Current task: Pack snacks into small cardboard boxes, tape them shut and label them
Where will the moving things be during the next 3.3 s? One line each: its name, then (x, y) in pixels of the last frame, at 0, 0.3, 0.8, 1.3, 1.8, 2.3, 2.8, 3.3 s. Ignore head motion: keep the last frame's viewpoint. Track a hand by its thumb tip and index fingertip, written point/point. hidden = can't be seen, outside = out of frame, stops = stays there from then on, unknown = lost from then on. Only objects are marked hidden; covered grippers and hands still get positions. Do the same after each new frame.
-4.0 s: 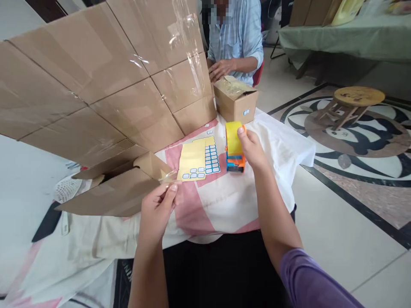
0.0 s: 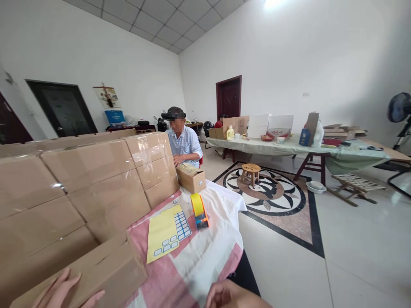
small cardboard box: hidden (89, 284) (81, 290) (54, 303) (56, 301) (91, 282) (88, 284) (88, 284)
strip of clear tape: hidden hidden (95, 253) (75, 288) (64, 284) (74, 253) (80, 267) (78, 268)
right hand: outside (174, 286)/(168, 271) (97, 234)/(84, 246) (71, 280)/(65, 273) (73, 258)/(50, 269) (91, 243)/(68, 245) (76, 261)/(72, 251) (80, 255)/(73, 250)

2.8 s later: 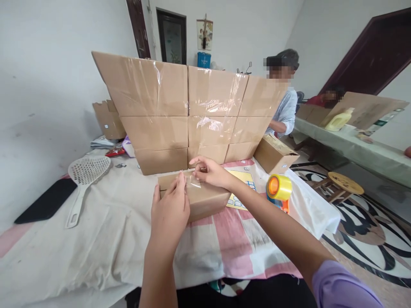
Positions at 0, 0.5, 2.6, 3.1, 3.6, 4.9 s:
small cardboard box: (195, 195) (194, 195) (186, 197) (282, 251) (327, 206) (278, 161)
left hand: (181, 192)/(184, 172) (183, 195)/(194, 185) unknown
right hand: (193, 175)/(190, 165) (195, 172)/(191, 165) (221, 237)/(225, 186) (383, 302)/(339, 242) (346, 222)/(404, 221) (290, 192)/(284, 189)

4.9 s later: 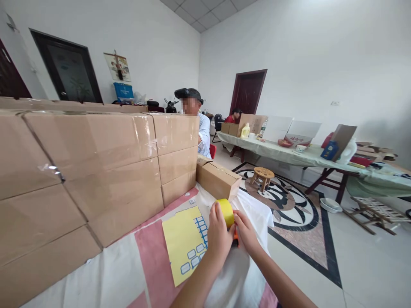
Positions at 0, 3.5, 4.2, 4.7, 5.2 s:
tape dispenser with yellow roll: (227, 219) hidden hidden (204, 216) (204, 216)

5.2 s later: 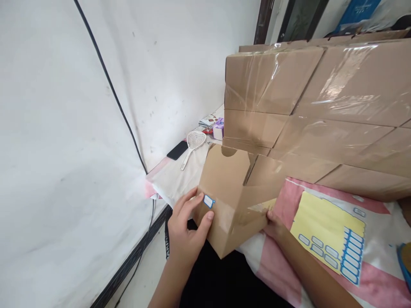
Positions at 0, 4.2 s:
small cardboard box: (234, 197) (240, 179)
purple snack pack: (218, 129) (198, 156)
left hand: (207, 210)/(203, 197) (189, 155)/(184, 132)
right hand: (265, 213)/(250, 222) (247, 211)/(270, 179)

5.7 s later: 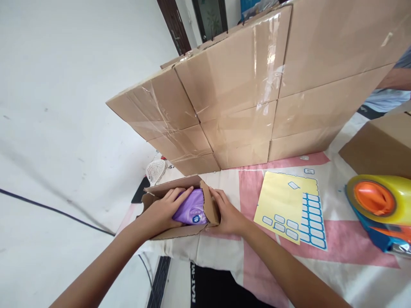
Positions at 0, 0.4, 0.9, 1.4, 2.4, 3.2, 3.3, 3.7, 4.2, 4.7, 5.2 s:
small cardboard box: (180, 208) (177, 214) (187, 200) (187, 201) (197, 204) (197, 207) (197, 208) (193, 216) (190, 212) stops
tape dispenser with yellow roll: (380, 210) (380, 210) (380, 210) (380, 210) (380, 210) (379, 212) (376, 216) (321, 229) (254, 231) (280, 242) (283, 272)
left hand: (185, 220)/(194, 189) (189, 222)/(199, 200) (163, 225)/(171, 208) (160, 206)/(155, 194) (193, 205)/(195, 191) (196, 217)/(199, 202) (197, 216)/(200, 202) (204, 226)/(205, 205) (248, 274)/(252, 280) outside outside
right hand: (207, 235)/(209, 187) (207, 236)/(209, 187) (211, 222)/(214, 188) (206, 219)/(208, 206) (215, 196)/(207, 190) (405, 215)/outside (385, 218)/(393, 210) (327, 233)/(318, 216) (280, 231)/(270, 242) (317, 235)/(300, 249) (322, 261)/(301, 268)

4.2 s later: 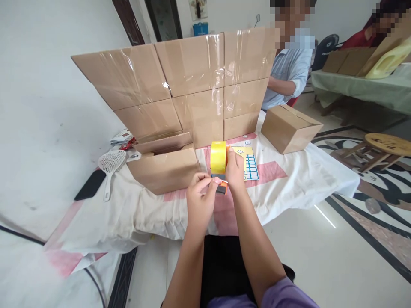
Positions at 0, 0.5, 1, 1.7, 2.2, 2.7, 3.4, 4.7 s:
tape dispenser with yellow roll: (218, 166) (234, 170) (236, 175) (214, 184) (218, 183) (225, 181) (263, 159) (246, 150)
strip of clear tape: hidden (236, 204) (237, 204) (212, 205) (215, 208) (222, 215) (202, 205) (190, 166)
left hand: (216, 179)/(219, 186) (236, 209)/(236, 208) (237, 207)/(237, 210) (217, 209)/(212, 214) (218, 207)/(214, 214) (219, 205)/(217, 218) (204, 201)/(193, 184) (154, 159)/(147, 151)
right hand: (231, 143)/(228, 162) (248, 145)/(243, 163) (249, 146)/(243, 165) (207, 171)/(207, 173) (215, 167)/(215, 170) (223, 165)/(224, 169) (258, 151)/(259, 148) (198, 163)/(197, 169)

